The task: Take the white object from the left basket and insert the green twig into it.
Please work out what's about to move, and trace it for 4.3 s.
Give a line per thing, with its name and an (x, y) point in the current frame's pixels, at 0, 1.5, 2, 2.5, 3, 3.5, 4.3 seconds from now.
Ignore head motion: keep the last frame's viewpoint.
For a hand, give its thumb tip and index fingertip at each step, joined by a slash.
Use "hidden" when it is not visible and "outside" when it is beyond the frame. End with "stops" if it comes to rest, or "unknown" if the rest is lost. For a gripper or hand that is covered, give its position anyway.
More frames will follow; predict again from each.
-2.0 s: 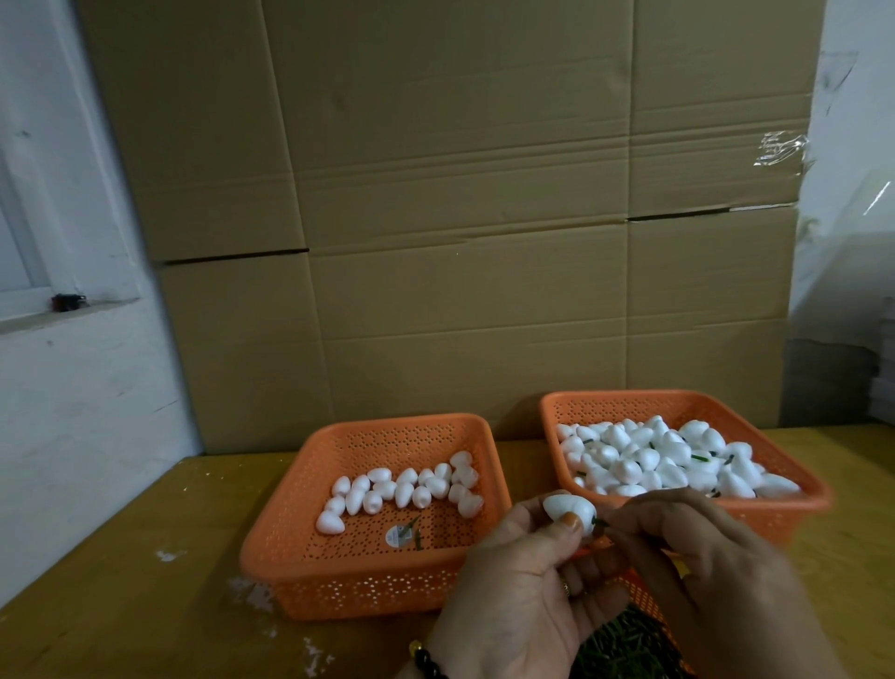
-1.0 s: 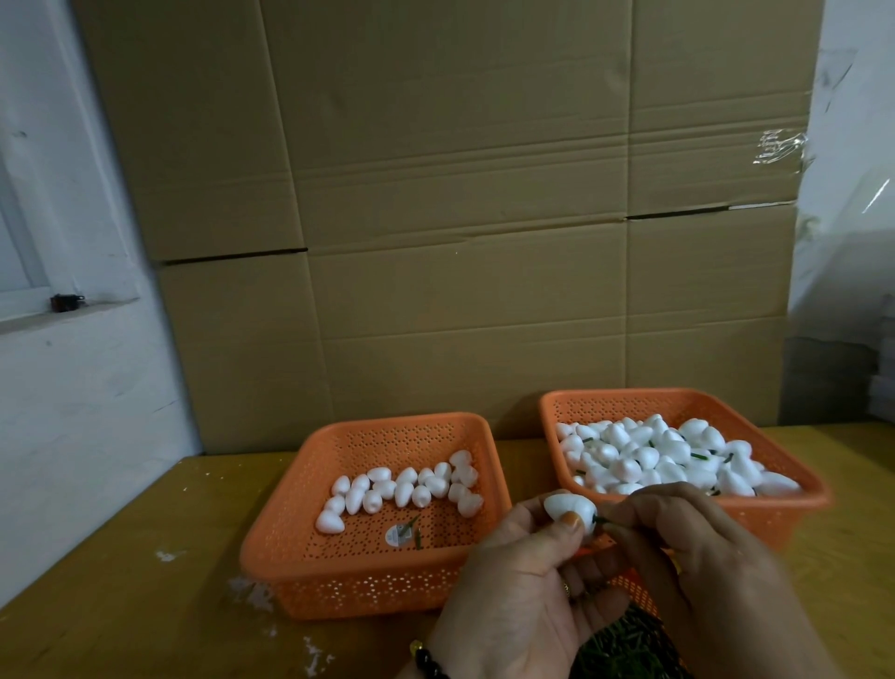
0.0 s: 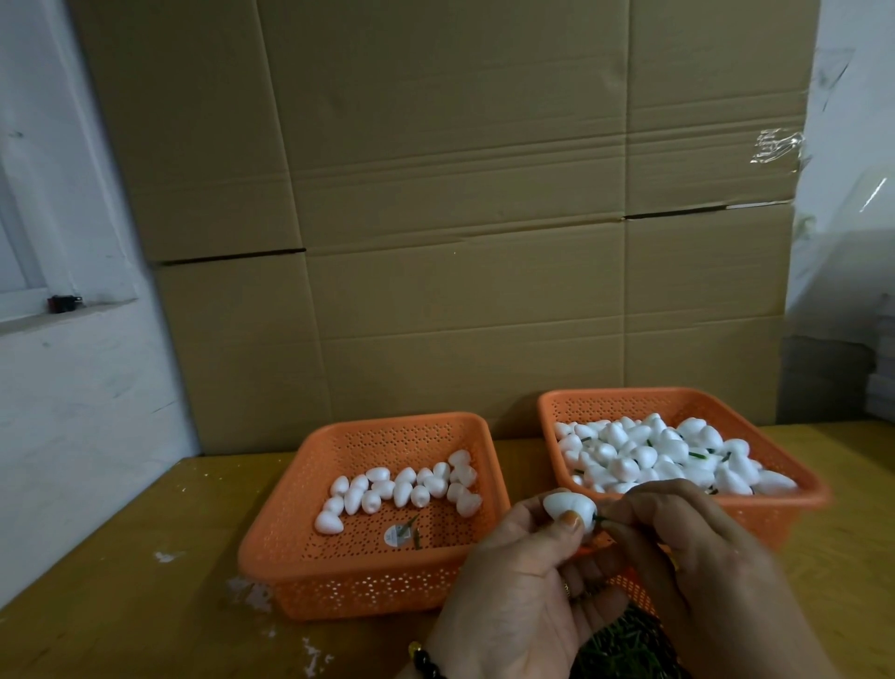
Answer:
white foam egg: (571, 507) (554, 496) (560, 495) (578, 517) (589, 519) (649, 467) (689, 481)
green twig: (601, 519) (569, 505) (565, 536) (562, 532) (559, 528) (630, 451) hidden
left hand: (600, 534)/(600, 498) (572, 517)/(609, 514) (573, 530)/(583, 487) (599, 540)/(554, 477) (624, 542)/(578, 476) (618, 527)/(535, 446) (604, 541)/(570, 485)
right hand: (619, 519)/(605, 514) (603, 542)/(593, 507) (628, 515)/(593, 482) (611, 535)/(566, 477) (592, 575)/(573, 511) (644, 494)/(642, 460) (718, 522)/(710, 479)

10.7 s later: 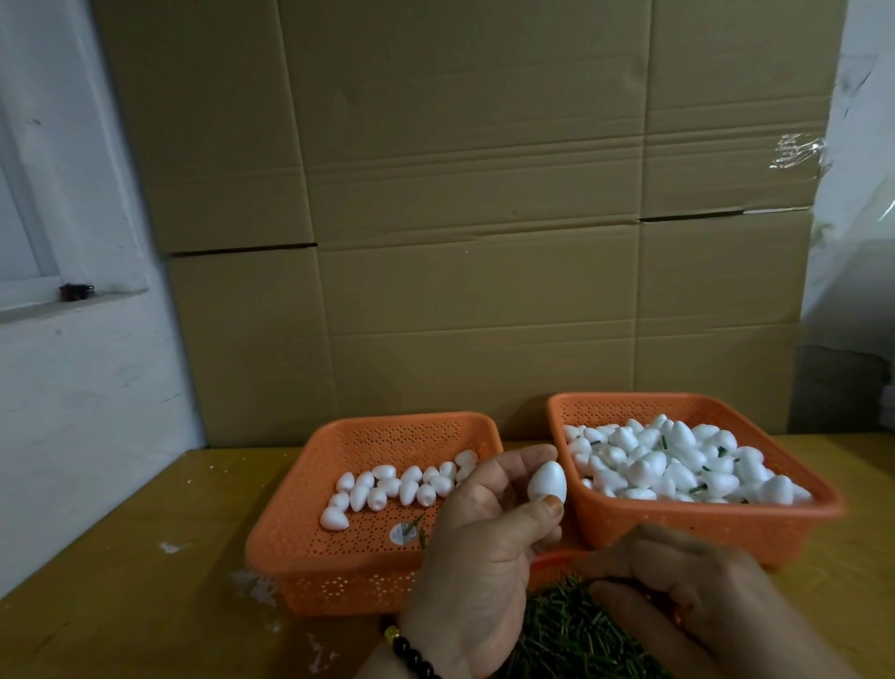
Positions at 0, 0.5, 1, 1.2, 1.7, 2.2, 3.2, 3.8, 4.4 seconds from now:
white foam egg: hidden hidden hidden hidden (540, 485) (555, 491) (586, 507) stops
green twig: hidden hidden hidden hidden (602, 551) (607, 518) (618, 520) stops

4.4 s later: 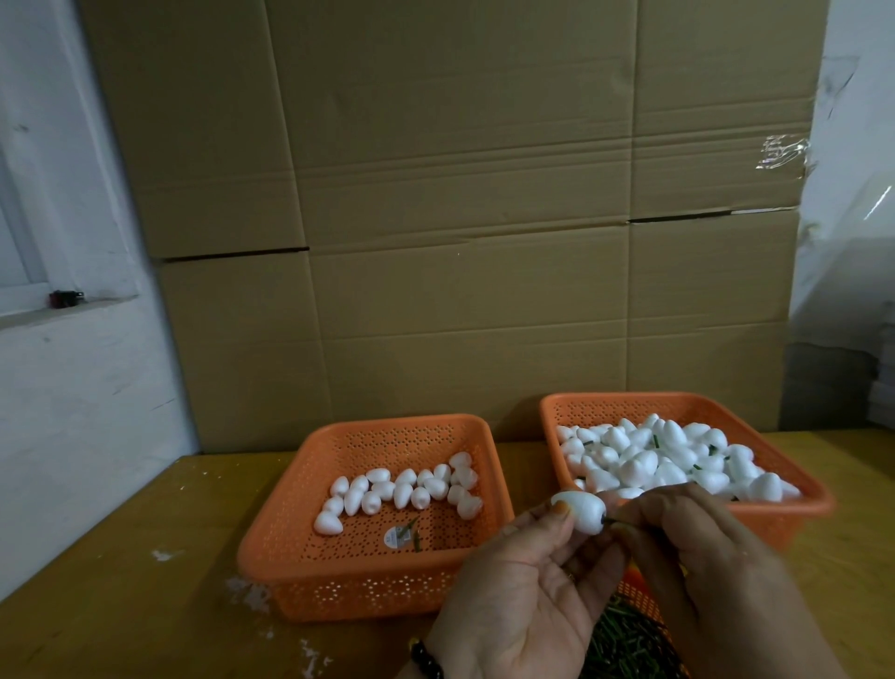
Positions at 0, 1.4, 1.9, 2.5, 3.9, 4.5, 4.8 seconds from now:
white foam egg: (580, 511) (578, 509) (579, 509) (581, 512) (543, 491) (589, 530) (604, 545)
green twig: (611, 521) (604, 518) (606, 519) (608, 522) (571, 507) hidden hidden
left hand: (597, 525)/(614, 505) (590, 520)/(610, 502) (592, 523)/(606, 496) (595, 528)/(610, 499) (548, 497)/(576, 494) (601, 536)/(574, 489) (607, 520)/(561, 486)
right hand: (624, 523)/(615, 520) (601, 523)/(604, 510) (614, 529)/(610, 522) (619, 536)/(617, 532) (590, 547)/(607, 494) (589, 557)/(569, 472) (590, 571)/(584, 518)

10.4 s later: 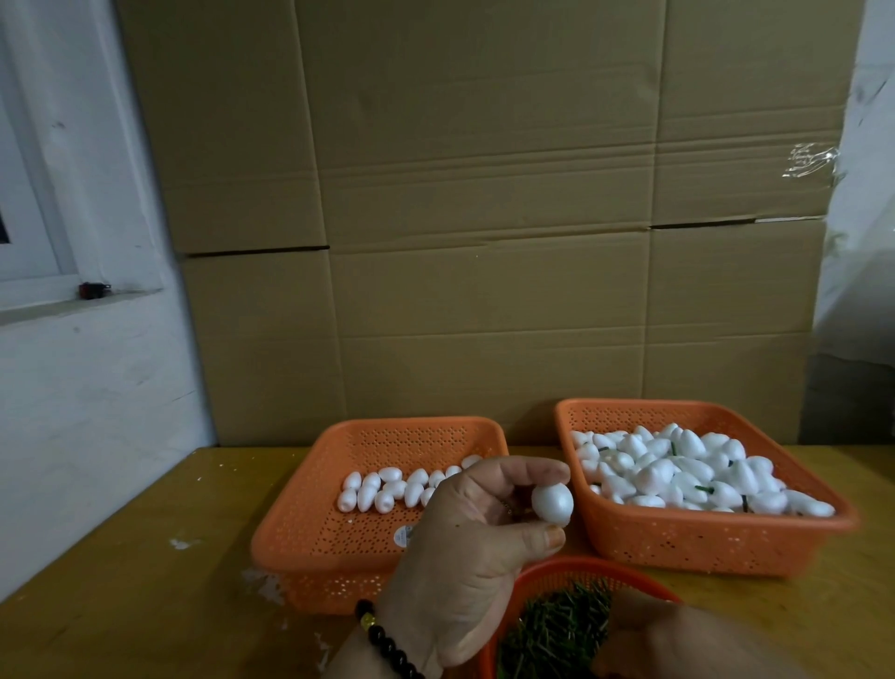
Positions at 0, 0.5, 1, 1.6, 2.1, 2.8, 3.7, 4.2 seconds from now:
white foam egg: hidden hidden hidden (568, 500) (583, 513) (595, 523) (596, 524) (590, 517)

